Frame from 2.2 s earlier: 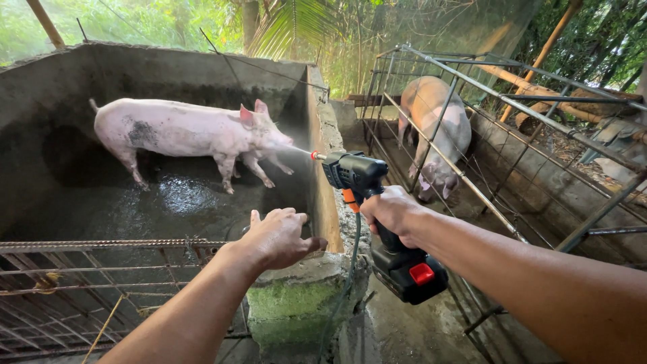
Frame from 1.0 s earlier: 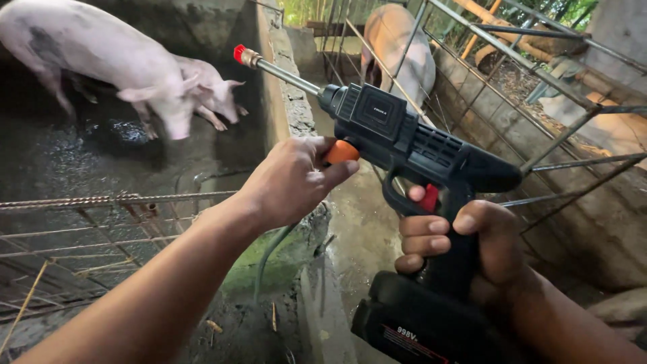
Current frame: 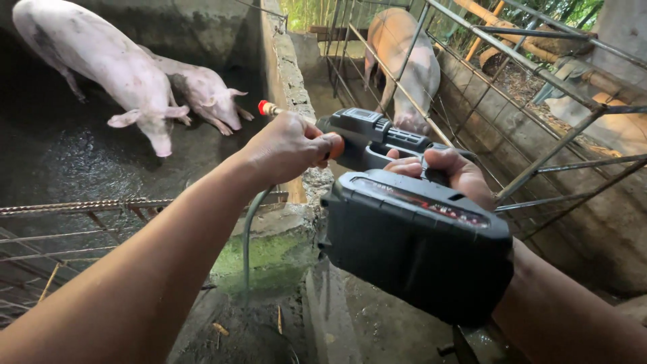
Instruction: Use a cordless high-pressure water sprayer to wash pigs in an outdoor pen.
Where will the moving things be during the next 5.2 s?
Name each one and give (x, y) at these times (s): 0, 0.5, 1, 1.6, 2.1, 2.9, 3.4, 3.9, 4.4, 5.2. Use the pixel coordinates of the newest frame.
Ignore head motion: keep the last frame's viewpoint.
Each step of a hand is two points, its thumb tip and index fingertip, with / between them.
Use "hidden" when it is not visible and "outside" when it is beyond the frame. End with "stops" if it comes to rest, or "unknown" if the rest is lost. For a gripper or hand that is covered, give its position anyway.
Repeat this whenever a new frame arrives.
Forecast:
black cordless pressure sprayer: (399, 187) (386, 148) (395, 169) (409, 141) (412, 138) (318, 165) (306, 191) (317, 210) (327, 176) (341, 163)
left hand: (339, 143)/(326, 162) (330, 148)/(331, 148) (335, 123)/(319, 141) (331, 99)/(302, 94) (329, 96)/(295, 87) (244, 103)/(327, 104) (240, 138)/(307, 135) (272, 173)/(302, 199) (282, 135)/(306, 162) (297, 121)/(318, 153)
right hand: (426, 151)/(394, 153) (422, 104)/(379, 110) (421, 130)/(390, 129) (446, 134)/(401, 120) (452, 132)/(407, 118) (341, 221)/(333, 183) (321, 237)/(332, 196) (319, 245)/(323, 236) (317, 212)/(320, 211) (329, 194)/(332, 193)

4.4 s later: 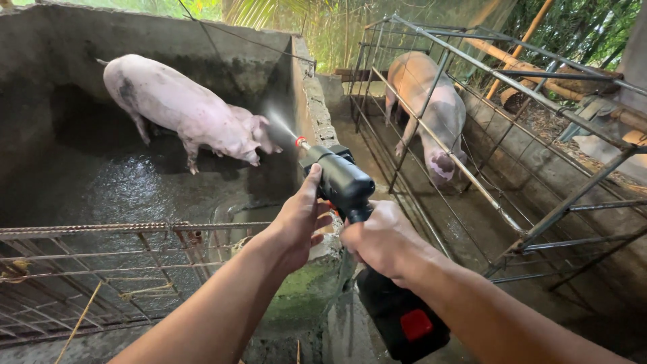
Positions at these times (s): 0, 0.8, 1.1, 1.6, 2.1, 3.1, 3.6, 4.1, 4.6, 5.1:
black cordless pressure sprayer: (354, 205) (367, 194) (369, 194) (370, 196) (371, 196) (372, 193) (376, 189) stops
left hand: (314, 168)/(333, 192) (328, 155)/(345, 184) (331, 155)/(347, 184) (333, 156)/(349, 184) (333, 156)/(349, 186) (330, 160)/(338, 187) (314, 161)/(316, 189) (317, 157)/(324, 182) (319, 156)/(323, 180) (322, 160)/(308, 180)
right hand: (345, 239)/(348, 238) (355, 222)/(358, 221) (356, 220)/(358, 221) (357, 221)/(361, 223) (359, 223)/(362, 224) (359, 220)/(362, 220) (362, 218)/(367, 221) (360, 214)/(363, 217) stops

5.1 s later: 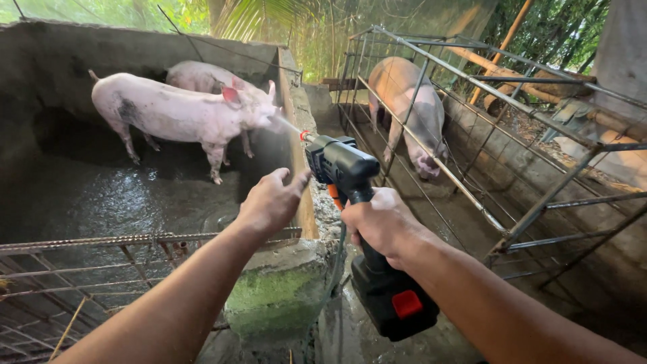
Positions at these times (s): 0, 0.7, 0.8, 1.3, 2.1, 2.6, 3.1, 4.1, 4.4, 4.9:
black cordless pressure sprayer: (357, 192) (353, 181) (353, 181) (351, 175) (352, 174) (352, 175) stops
left hand: (306, 168)/(294, 188) (307, 212)/(286, 180) (307, 214)/(287, 179) (303, 216)/(285, 184) (301, 218)/(281, 185) (301, 220)/(281, 187) (302, 219)/(284, 186) stops
right hand: (343, 217)/(348, 221) (346, 200)/(351, 203) (345, 200)/(350, 201) (348, 198)/(352, 197) (348, 196)/(350, 197) (348, 198)/(360, 202) (348, 205)/(356, 204) stops

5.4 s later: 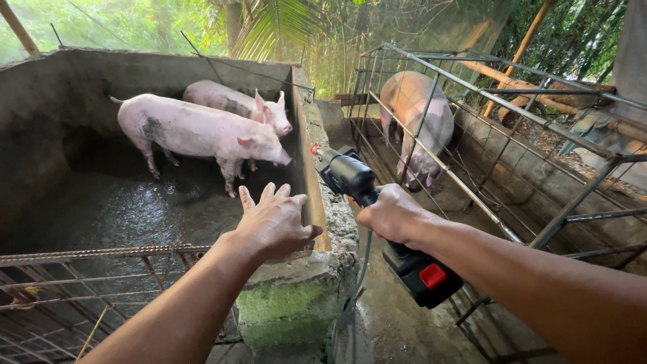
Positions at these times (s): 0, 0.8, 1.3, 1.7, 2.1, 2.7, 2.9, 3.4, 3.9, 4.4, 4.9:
black cordless pressure sprayer: (365, 197) (363, 202) (361, 199) (358, 199) (360, 199) (363, 205) (363, 203) (364, 206) (362, 214) stops
right hand: (363, 220)/(371, 223) (363, 224)/(370, 224) (361, 222)/(366, 225) (358, 222)/(365, 227) (359, 221)/(365, 225) (359, 227)/(363, 226) (362, 228)/(366, 227) (361, 230)/(364, 230) (358, 236)/(364, 238) (357, 236)/(361, 236) (357, 234)/(361, 232)

